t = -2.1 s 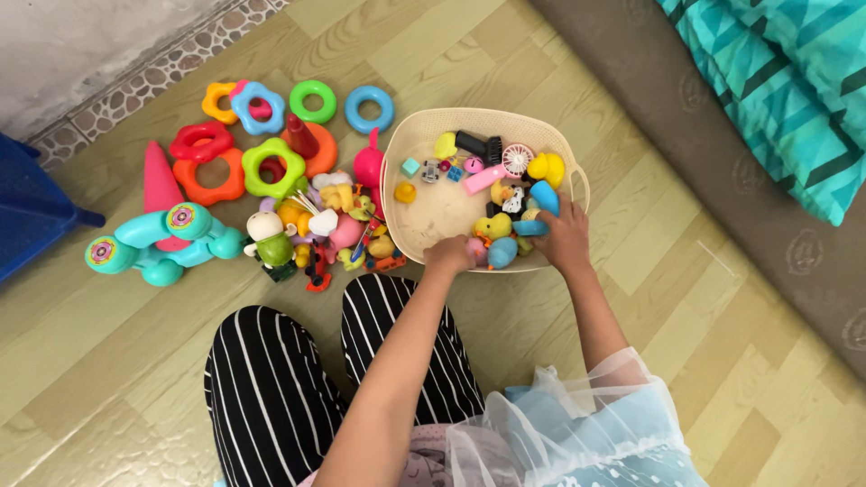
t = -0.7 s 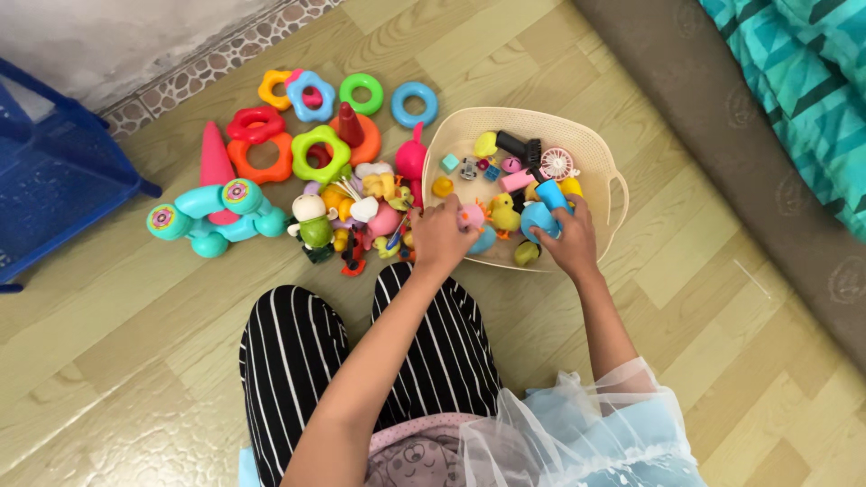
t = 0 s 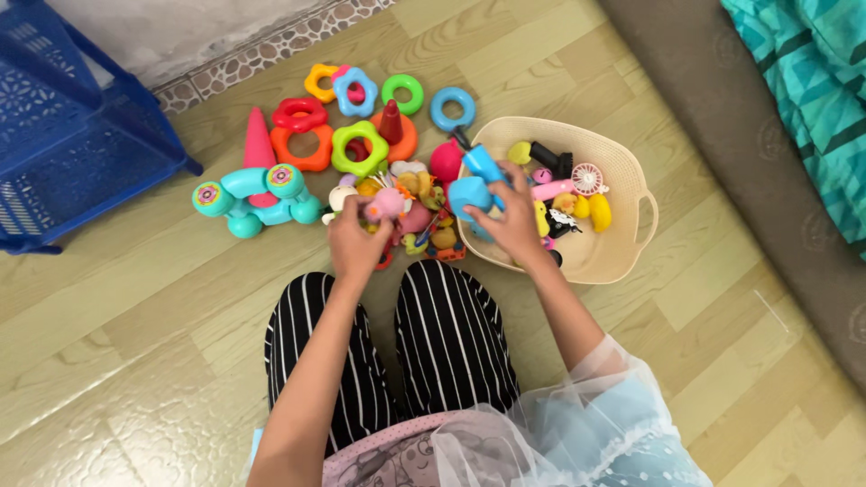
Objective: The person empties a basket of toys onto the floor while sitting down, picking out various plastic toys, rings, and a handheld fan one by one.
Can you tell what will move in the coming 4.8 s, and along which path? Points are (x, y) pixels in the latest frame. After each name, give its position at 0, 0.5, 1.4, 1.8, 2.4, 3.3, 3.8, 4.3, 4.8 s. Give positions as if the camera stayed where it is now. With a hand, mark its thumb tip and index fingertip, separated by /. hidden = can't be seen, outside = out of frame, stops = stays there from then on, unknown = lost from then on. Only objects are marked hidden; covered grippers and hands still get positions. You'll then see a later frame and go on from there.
blue toy pump: (483, 166) (394, 169) (377, 182) (396, 180) stops
blue leaf-shaped bowl: (468, 198) (399, 193) (369, 215) (378, 254) stops
pink toy chick: (387, 204) (348, 204) (335, 219) (329, 221) (314, 228) (301, 241) stops
yellow toy chick: (540, 219) (540, 219) (540, 219) (540, 219) (540, 219) (540, 219) (538, 212) (543, 213) (540, 183)
left hand: (388, 217)/(369, 201) (351, 220)/(331, 209) (349, 238)/(313, 213) (344, 243)/(307, 212) (332, 241)/(277, 215) (501, 225)/(505, 187) (494, 243)/(503, 207) (491, 234)/(496, 219) (495, 239)/(497, 215)
right hand: (466, 210)/(491, 197) (390, 201)/(410, 185) (366, 242)/(378, 211) (384, 256)/(373, 218) (415, 251)/(415, 210) (525, 230)/(552, 206) (527, 229)/(548, 211) (530, 231)/(552, 212) (526, 202)/(547, 189)

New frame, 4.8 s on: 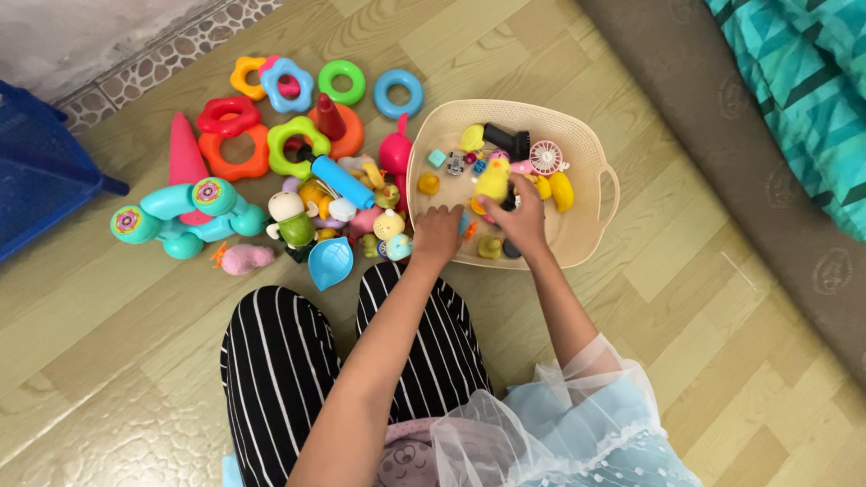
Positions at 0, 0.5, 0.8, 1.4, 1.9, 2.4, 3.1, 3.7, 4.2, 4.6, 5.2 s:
yellow toy chick: (492, 181) (353, 198) (354, 193) (386, 189) stops
blue toy chick: (463, 226) (470, 232) (485, 238) (433, 279) (316, 223) (313, 212) (304, 213) stops
small olive-green toy: (490, 248) (490, 248) (490, 248) (490, 248) (490, 248) (490, 248) (492, 254) (422, 243) (371, 239) (340, 239) (359, 242)
left hand: (457, 237)/(457, 212) (465, 225)/(452, 201) (490, 252)/(475, 221) (437, 301)/(429, 262) (327, 237)/(299, 215) (328, 222)/(301, 200) (406, 254)/(407, 229) (432, 275)/(422, 220) (382, 256)/(366, 220) (351, 251)/(338, 222) (370, 252)/(357, 230)
right hand: (481, 200)/(504, 183) (360, 225)/(366, 182) (368, 217)/(366, 176) (396, 194)/(396, 154) (474, 190)/(476, 163) (490, 251)/(508, 218) (488, 253)/(504, 217) (429, 242)/(440, 205) (452, 228)/(453, 200) (494, 235)/(502, 215) (499, 239)/(508, 231)

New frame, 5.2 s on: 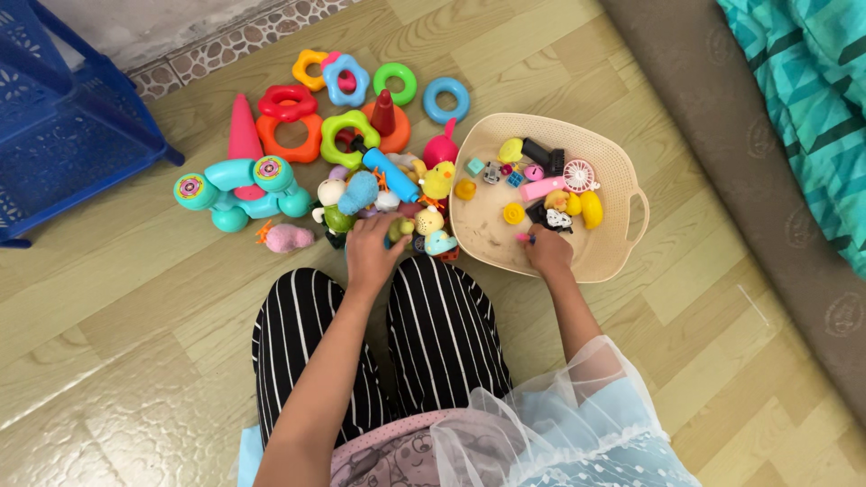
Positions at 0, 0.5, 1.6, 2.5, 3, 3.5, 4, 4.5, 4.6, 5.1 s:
small olive-green toy: (399, 229) (402, 243) (395, 260) (395, 260) hidden hidden hidden hidden hidden hidden
small pink and blue toy: (525, 239) (510, 232) (376, 225) (376, 233) hidden hidden hidden hidden hidden hidden
round black cap: (539, 257) (539, 257) (539, 257) (537, 255) (502, 221) (420, 244) (393, 236) (401, 239) stops
left hand: (408, 239)/(399, 216) (414, 240)/(404, 217) (388, 232)/(380, 208) (387, 234)/(382, 212) (415, 246)/(405, 209) (438, 261)/(434, 223) (411, 244)/(397, 214) (401, 255)/(402, 222) (400, 255)/(403, 222) (415, 250)/(406, 215)
right hand: (523, 244)/(532, 237) (511, 230)/(513, 226) (530, 234)/(547, 230) (530, 256)/(556, 236) (503, 220)/(521, 209) (435, 245)/(445, 222) (512, 215)/(518, 196) (510, 238)/(510, 210) (512, 237)/(510, 215) (496, 226)/(509, 209)

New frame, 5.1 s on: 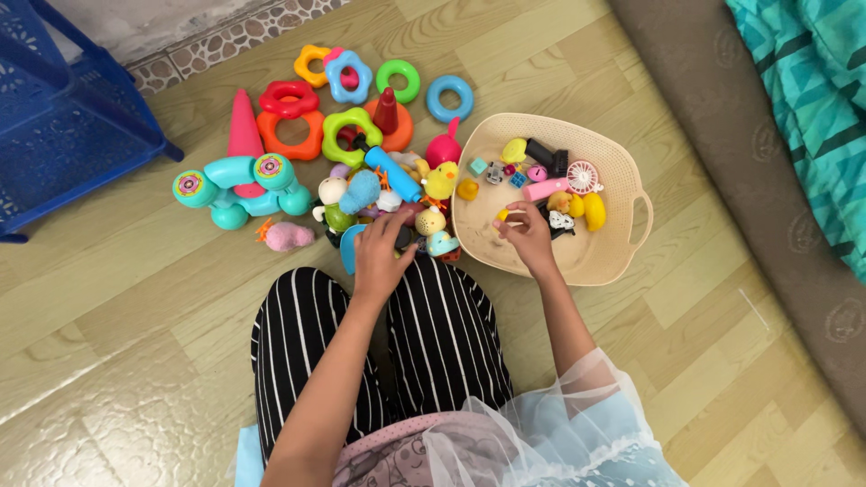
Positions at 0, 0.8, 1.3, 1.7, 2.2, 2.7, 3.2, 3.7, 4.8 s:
small yellow disc: (503, 215) (445, 242) (396, 249) (398, 251) (398, 253) (396, 250) (387, 250) stops
black and white toy animal: (560, 221) (560, 221) (560, 221) (554, 219) (552, 225) (557, 234) (488, 236) (434, 247) (406, 231)
black rectangular toy piece: (547, 216) (547, 216) (547, 216) (547, 216) (547, 216) (547, 216) (547, 216) (547, 216) (532, 231)
left hand: (415, 249)/(406, 213) (432, 251)/(431, 237) (413, 240)/(413, 227) (415, 243)/(416, 229) (414, 242)/(415, 228) (410, 242)/(412, 229) (432, 249)/(433, 230) (432, 254)/(432, 234) (402, 245)/(397, 226)
right hand: (496, 225)/(510, 209) (457, 244)/(456, 225) (528, 221)/(526, 211) (537, 225)/(563, 193) (534, 236)/(564, 194) (536, 244)/(563, 209) (467, 256)/(495, 205) (426, 276)/(427, 230) (523, 250)/(541, 211)

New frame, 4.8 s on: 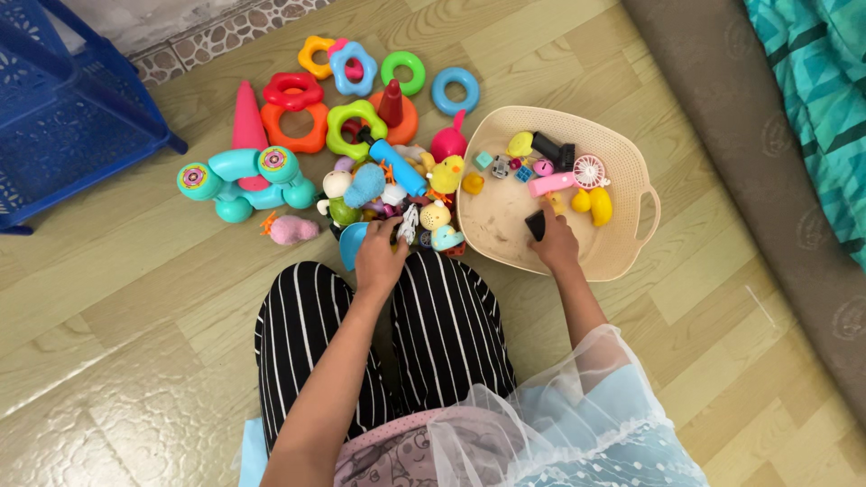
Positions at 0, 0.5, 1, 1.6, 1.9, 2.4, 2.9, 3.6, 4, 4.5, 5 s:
black rectangular toy piece: (536, 225) (526, 216) (450, 226) (375, 220) (342, 224) (337, 231) (328, 225) hidden hidden hidden hidden
small orange-yellow toy figure: (556, 204) (556, 204) (556, 204) (556, 204) (556, 204) (545, 212) (545, 218) (416, 225) (389, 222) (375, 220) (386, 217)
yellow rubber duck: (595, 204) (595, 204) (595, 204) (595, 204) (595, 204) (595, 204) (595, 204) (595, 204) (595, 204) (582, 204) (577, 209)
left hand: (404, 238)/(400, 218) (401, 234)/(392, 205) (433, 242)/(418, 203) (374, 221)/(366, 197) (337, 221)/(332, 198) (333, 228)/(327, 205) (330, 234)/(328, 207) (409, 235)/(407, 206) (390, 225)/(389, 207) (392, 223)/(370, 202) (398, 227)/(377, 201)
right hand: (526, 243)/(545, 205) (523, 235)/(545, 198) (449, 249)/(473, 191) (468, 231)/(491, 183) (537, 210)/(554, 182) (540, 224)/(548, 207) (541, 225)/(552, 212) (426, 237)/(432, 213) (439, 245)/(441, 220) (565, 214)/(581, 193) (571, 224)/(581, 199)

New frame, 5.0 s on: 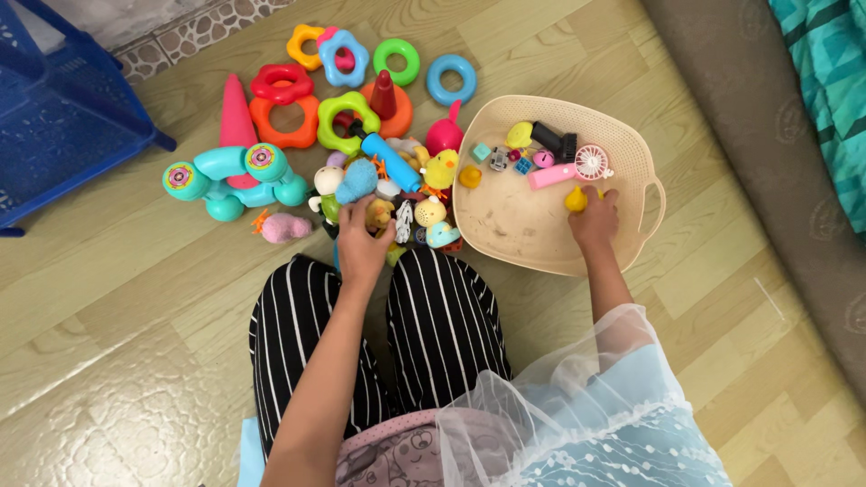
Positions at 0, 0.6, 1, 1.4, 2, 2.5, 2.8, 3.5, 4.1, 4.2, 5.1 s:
small orange-yellow toy figure: (379, 214) (370, 215) (365, 215) stops
yellow rubber duck: (579, 200) (566, 205) (487, 205) (422, 223) (398, 215) (396, 211) stops
black toy handle: (553, 141) (553, 141) (553, 141) (553, 141) (553, 141) (553, 141) (553, 137) (547, 156) (542, 175) (542, 176) (436, 241)
pink handheld fan: (576, 169) (576, 169) (576, 169) (576, 169) (576, 169) (576, 169) (576, 169) (584, 185) (581, 192) (582, 191) (570, 200)
left hand: (393, 223)/(371, 197) (380, 223)/(363, 199) (419, 245)/(388, 188) (444, 267)/(410, 196) (413, 236)/(390, 196) (408, 231)/(384, 194) (410, 227)/(378, 186) (410, 223)/(375, 185) (409, 224)/(373, 186) (408, 225)/(374, 186) (438, 259)/(425, 215)
right hand: (574, 215)/(584, 189) (555, 216)/(578, 193) (482, 217)/(500, 185) (430, 235)/(438, 200) (472, 225)/(477, 191) (545, 187)/(556, 165) (547, 176)/(565, 141) (531, 191)/(553, 162) (539, 194)/(552, 181) (543, 191)/(555, 178) (450, 239)/(454, 217)

